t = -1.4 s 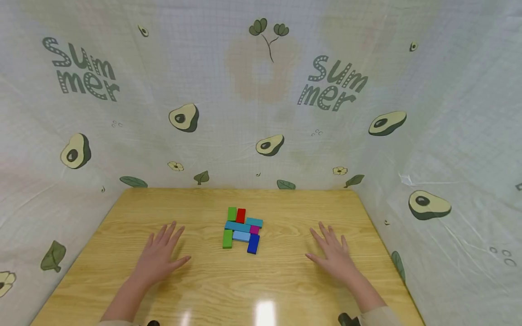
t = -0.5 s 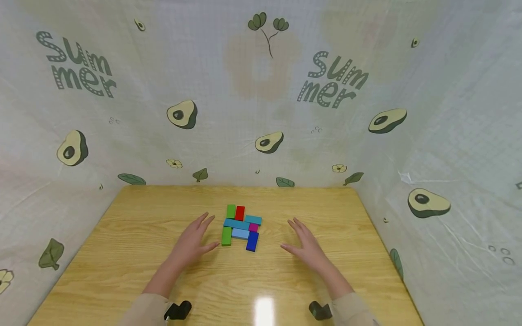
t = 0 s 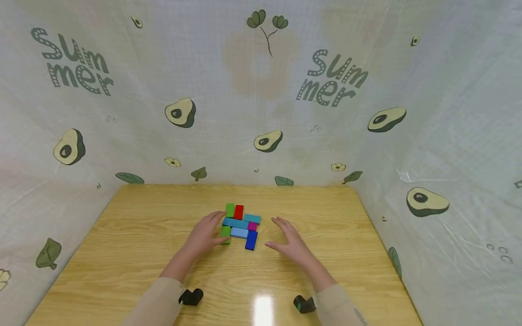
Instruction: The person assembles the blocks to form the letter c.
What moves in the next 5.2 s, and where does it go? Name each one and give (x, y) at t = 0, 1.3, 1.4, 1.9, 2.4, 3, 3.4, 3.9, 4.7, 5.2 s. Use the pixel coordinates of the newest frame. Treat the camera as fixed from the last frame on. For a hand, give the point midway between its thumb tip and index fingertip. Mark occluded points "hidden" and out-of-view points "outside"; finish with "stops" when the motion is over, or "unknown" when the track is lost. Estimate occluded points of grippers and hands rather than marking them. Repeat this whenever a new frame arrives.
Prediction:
long teal block: (236, 224) (239, 224) (238, 223) (238, 223) (237, 221) (241, 228) (251, 240) (258, 251) (261, 258) (261, 259)
left hand: (227, 228) (235, 227) (235, 227) (236, 227) (235, 225) (240, 233) (250, 245) (258, 259) (262, 264) (262, 265)
right hand: (270, 233) (253, 236) (253, 236) (254, 236) (255, 236) (260, 240) (265, 243) (271, 249) (269, 253) (268, 255)

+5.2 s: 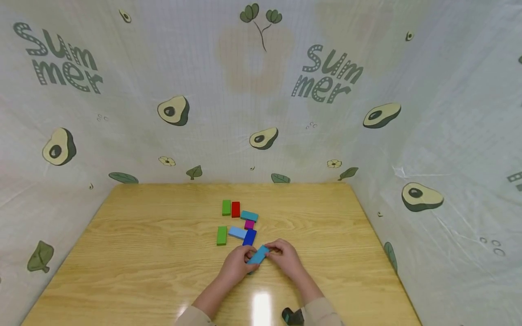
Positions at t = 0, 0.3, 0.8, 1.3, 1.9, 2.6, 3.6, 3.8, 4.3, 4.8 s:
long teal block: (258, 257) (258, 259) (255, 256) (254, 252) (254, 253) (254, 253) (254, 253) (254, 253) (254, 253) (255, 247)
short teal block: (250, 216) (250, 216) (250, 216) (250, 216) (250, 216) (250, 216) (250, 213) (252, 214) (260, 215) (266, 219)
left hand: (259, 264) (258, 264) (255, 263) (253, 259) (253, 257) (253, 257) (253, 257) (253, 257) (254, 256) (254, 251)
right hand: (265, 253) (264, 252) (262, 248) (258, 242) (256, 243) (258, 223) (256, 218) (258, 219) (265, 221) (273, 226)

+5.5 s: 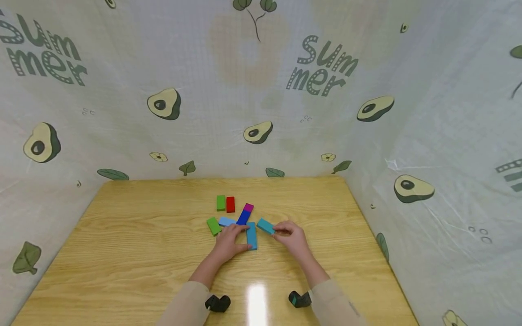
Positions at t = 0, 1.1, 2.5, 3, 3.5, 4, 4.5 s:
short teal block: (267, 227) (262, 253) (258, 259) stops
right hand: (274, 235) (268, 265) (260, 271) stops

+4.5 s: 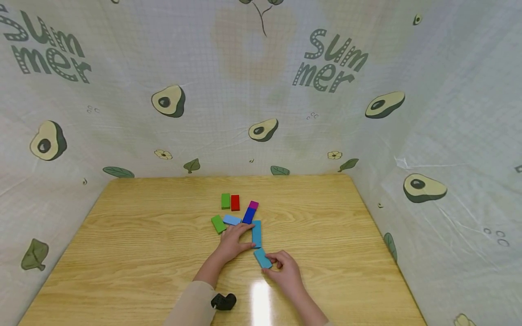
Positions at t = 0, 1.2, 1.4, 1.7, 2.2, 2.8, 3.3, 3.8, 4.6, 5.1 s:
green block: (219, 224) (219, 224) (219, 224) (219, 224) (219, 224) (218, 224) (215, 225) (214, 228) (228, 222) (241, 215)
light blue block: (232, 220) (232, 220) (232, 220) (232, 220) hidden hidden (224, 211) stops
left hand: (256, 238) (233, 237) (222, 237) (212, 237) (201, 238) (198, 238) (197, 238) (198, 238) (212, 236) (232, 237)
right hand: (264, 268) (248, 230) (238, 230) (230, 231) (219, 233) (215, 232) (211, 233) (214, 234) (228, 225) (242, 218)

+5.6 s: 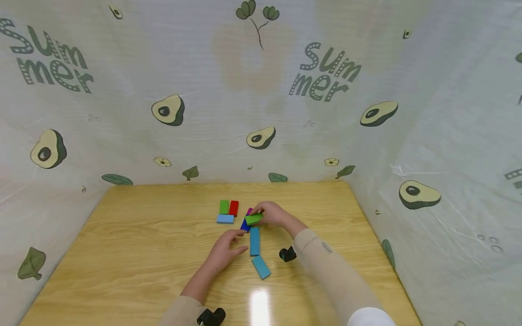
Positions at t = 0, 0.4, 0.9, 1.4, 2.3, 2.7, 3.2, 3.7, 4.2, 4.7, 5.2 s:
right hand: (254, 222) (262, 219) (266, 219) (263, 220) stops

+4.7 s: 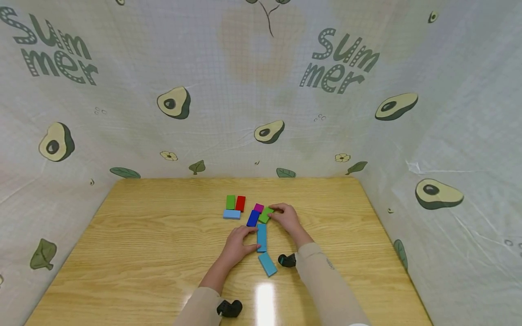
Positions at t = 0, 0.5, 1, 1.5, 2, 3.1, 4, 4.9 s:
dark blue block: (253, 218) (253, 218) (253, 218) (253, 218) (253, 218) (253, 218) (251, 221) (265, 221)
right hand: (269, 212) (270, 213) (270, 213) (270, 213) (270, 212) (252, 223) (246, 224) (261, 224)

